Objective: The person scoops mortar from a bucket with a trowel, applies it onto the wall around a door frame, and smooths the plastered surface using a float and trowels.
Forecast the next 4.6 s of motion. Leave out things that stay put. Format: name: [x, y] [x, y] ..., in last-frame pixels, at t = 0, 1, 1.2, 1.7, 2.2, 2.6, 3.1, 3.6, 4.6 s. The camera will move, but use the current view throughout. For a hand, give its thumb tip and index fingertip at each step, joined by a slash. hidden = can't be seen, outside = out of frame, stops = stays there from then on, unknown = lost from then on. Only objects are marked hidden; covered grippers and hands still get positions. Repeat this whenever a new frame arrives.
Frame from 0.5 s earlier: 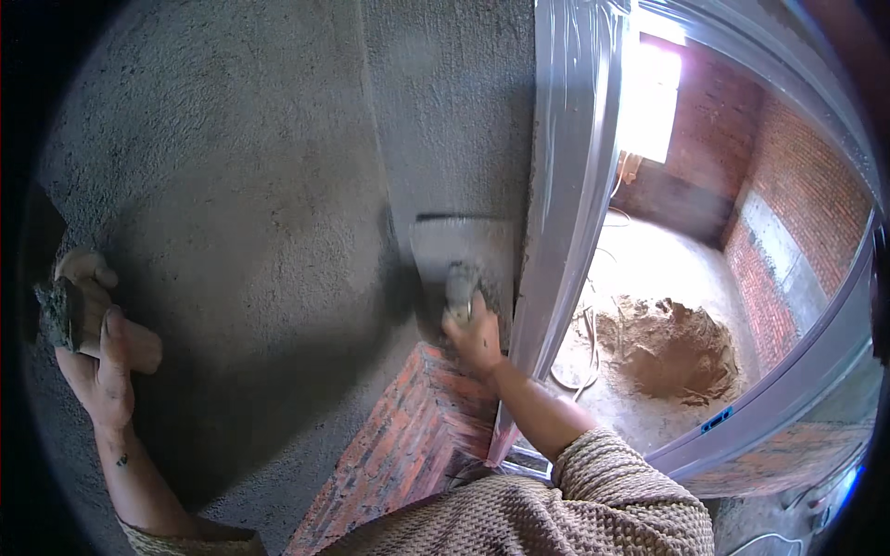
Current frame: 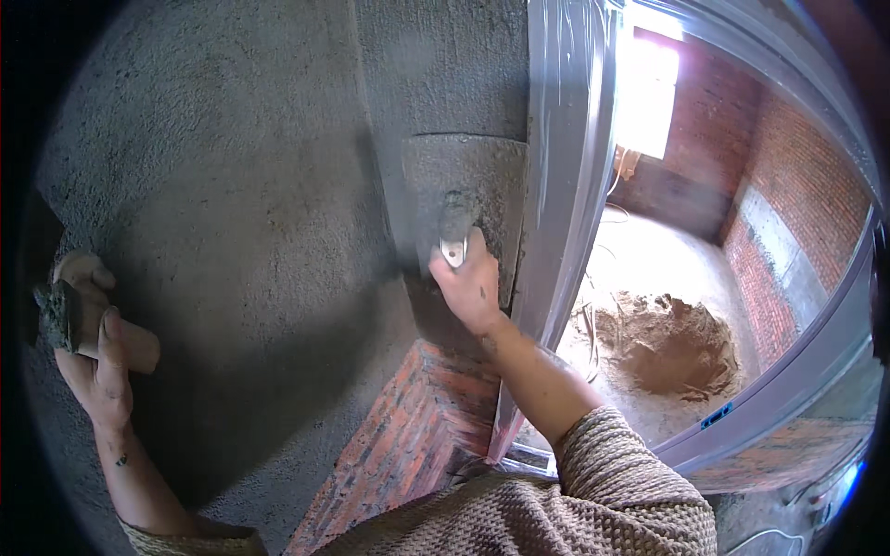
rectangular plastering float: [460, 215] [466, 233] [470, 276] [428, 47] [448, 15] [457, 94] [457, 253] [438, 5] [461, 345]
left hand: [114, 318]/[104, 278] [111, 321]/[100, 277] [118, 327]/[105, 287] [129, 332]/[111, 295] [128, 331]/[109, 298] [125, 322]/[110, 291] [128, 315]/[114, 284] stops
right hand: [438, 262]/[456, 244] [443, 269]/[463, 259] [447, 317]/[466, 300] [391, 70]/[411, 78] [415, 26]/[434, 42] [422, 105]/[438, 117] [439, 277]/[456, 262] [404, 16]/[415, 38] [451, 376]/[467, 361]

